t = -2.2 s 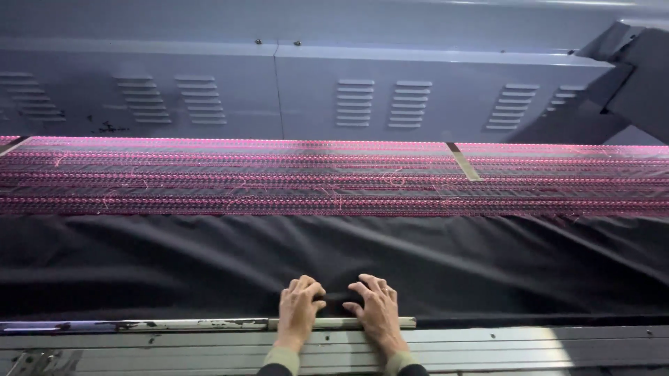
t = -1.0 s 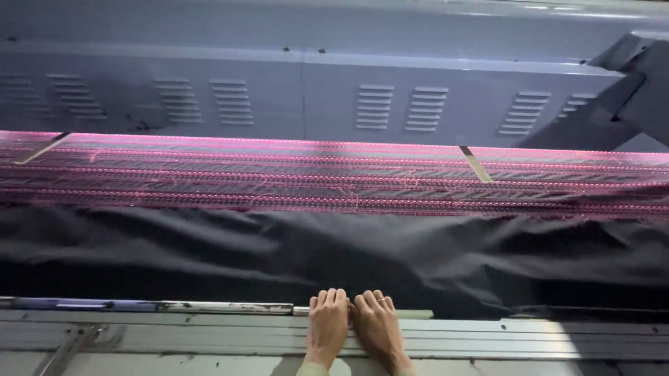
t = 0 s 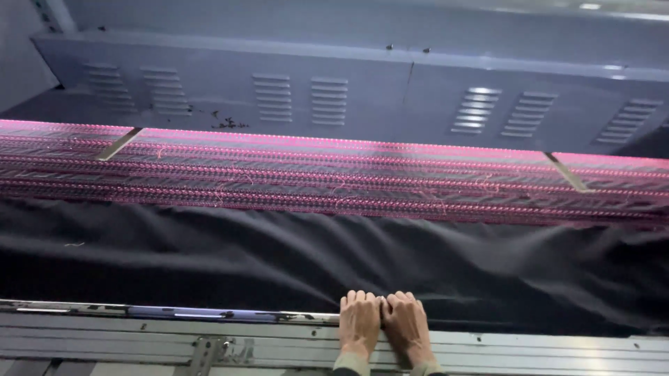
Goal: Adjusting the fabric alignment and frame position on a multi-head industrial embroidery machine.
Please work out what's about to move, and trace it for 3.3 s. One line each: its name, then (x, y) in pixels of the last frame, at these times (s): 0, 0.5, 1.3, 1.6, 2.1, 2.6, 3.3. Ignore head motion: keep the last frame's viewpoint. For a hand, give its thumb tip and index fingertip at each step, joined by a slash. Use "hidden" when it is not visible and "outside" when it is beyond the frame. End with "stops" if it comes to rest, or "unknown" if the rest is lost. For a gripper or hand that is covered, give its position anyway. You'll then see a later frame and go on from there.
blue frame clip: (204, 313) (204, 313) (216, 310) (213, 305) (186, 356) hidden hidden
worn silver frame clip: (63, 308) (63, 308) (63, 308) (63, 308) (63, 308) (99, 302) (71, 297)
left hand: (380, 296)/(374, 303) (380, 297)/(376, 307) (223, 311)/(217, 297) (221, 304)/(211, 302) (191, 338)/(184, 345) (98, 309)/(98, 293) (81, 284)/(75, 293)
right hand: (382, 298)/(388, 312) (385, 298)/(387, 313) (253, 325)/(259, 307) (224, 306)/(240, 305) (194, 352)/(220, 349) (174, 369)/(178, 365) (97, 283)/(106, 298)

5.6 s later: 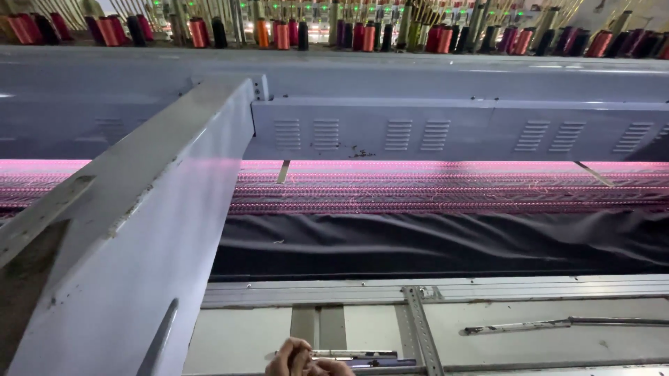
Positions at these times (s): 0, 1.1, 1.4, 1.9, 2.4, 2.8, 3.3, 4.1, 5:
left hand: (306, 348)/(310, 353) outside outside outside outside outside outside outside outside
right hand: (322, 350)/(311, 358) (367, 361)/outside outside unknown

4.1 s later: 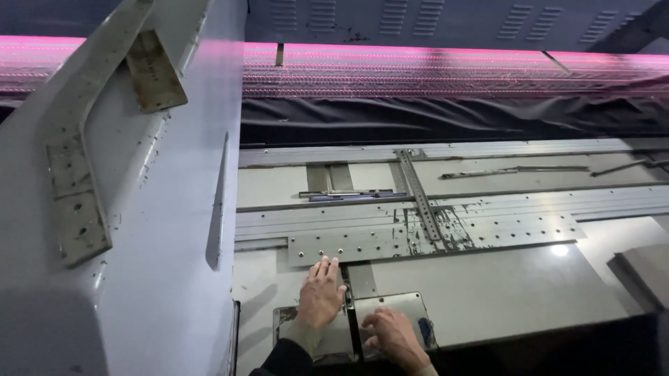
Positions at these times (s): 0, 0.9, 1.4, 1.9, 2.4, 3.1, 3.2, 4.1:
left hand: (345, 286)/(335, 259) (358, 263)/(326, 233) (360, 276)/(334, 243) (363, 288)/(333, 253) (368, 209)/(340, 155) (79, 35)/(66, 12) (76, 44)/(54, 12) outside
right hand: (367, 345)/(362, 330) (359, 268)/(366, 237) (356, 277)/(364, 246) (357, 292)/(365, 258) (365, 216)/(365, 182) (99, 60)/(139, 55) (45, 58)/(72, 57) outside/(3, 42)

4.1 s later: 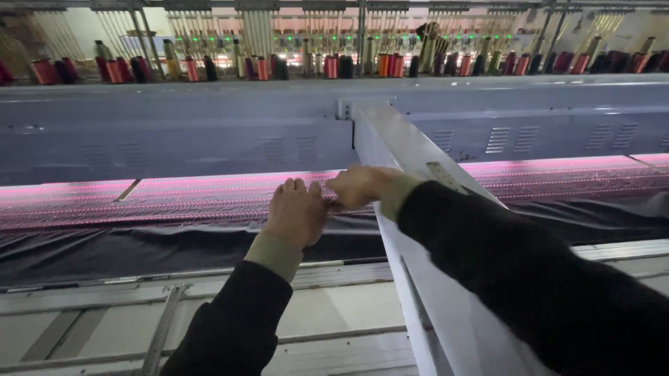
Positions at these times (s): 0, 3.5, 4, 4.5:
black frame clip: hidden (364, 249) (353, 275) hidden
left hand: (324, 207)/(316, 190) (380, 257)/(377, 259) (342, 284)/(339, 287) (252, 289)/(249, 282)
right hand: (329, 211)/(335, 200) (381, 261)/(379, 263) (383, 270)/(386, 282) (316, 283)/(328, 269)

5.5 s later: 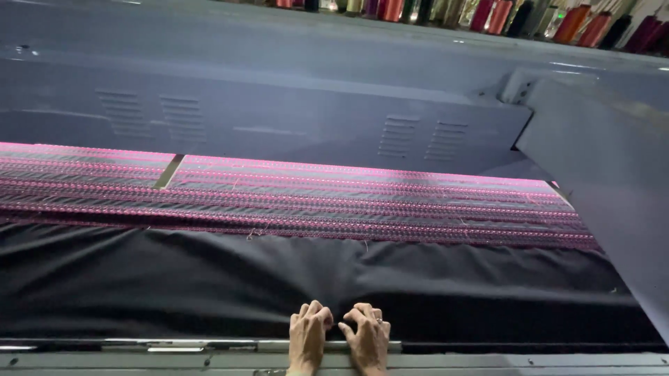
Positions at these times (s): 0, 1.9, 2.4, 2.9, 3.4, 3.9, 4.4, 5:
pale grey frame clip: (329, 346) hidden outside outside hidden hidden hidden hidden
grey metal frame clip: (183, 345) (341, 334) outside outside hidden hidden hidden hidden
shiny silver frame clip: (50, 344) (50, 344) (50, 344) (50, 344) (201, 323) (194, 319) outside hidden
right hand: (339, 326)/(344, 322) (347, 338)/(347, 329) outside outside/(343, 375) (231, 336)/(236, 314) (223, 311)/(226, 322) (178, 327)/(188, 339) (84, 335)/(95, 332)

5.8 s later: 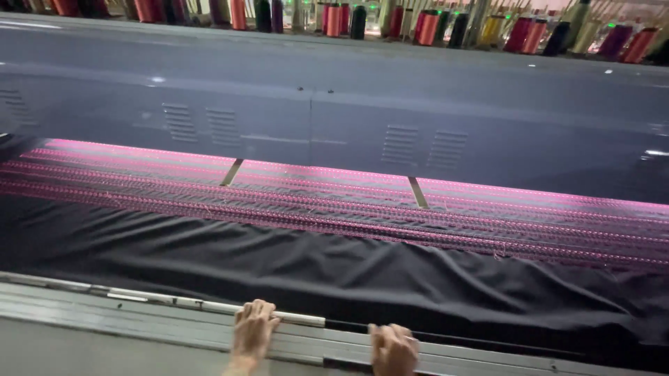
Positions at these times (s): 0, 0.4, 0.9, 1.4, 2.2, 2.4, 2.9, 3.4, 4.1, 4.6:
scuffed white frame clip: (155, 298) (155, 298) (155, 298) (164, 291) (151, 295) (135, 310) hidden hidden hidden hidden
light grey frame clip: (63, 284) (63, 284) (63, 284) (63, 284) (63, 284) (63, 284) (57, 280) (50, 277) (21, 302) outside
left hand: (281, 322)/(277, 311) (268, 320)/(259, 313) (266, 317)/(258, 319) (184, 308)/(184, 292) (160, 295)/(150, 300) (139, 316)/(136, 316) (71, 288)/(69, 280) (69, 272)/(73, 275) outside outside
right hand: (373, 326)/(382, 344) (274, 319)/(283, 317) (279, 306)/(286, 324) (215, 314)/(215, 309) (155, 288)/(167, 302) (133, 306)/(148, 319) (71, 293)/(82, 281) (84, 272)/(88, 276) (18, 275)/(23, 278) outside

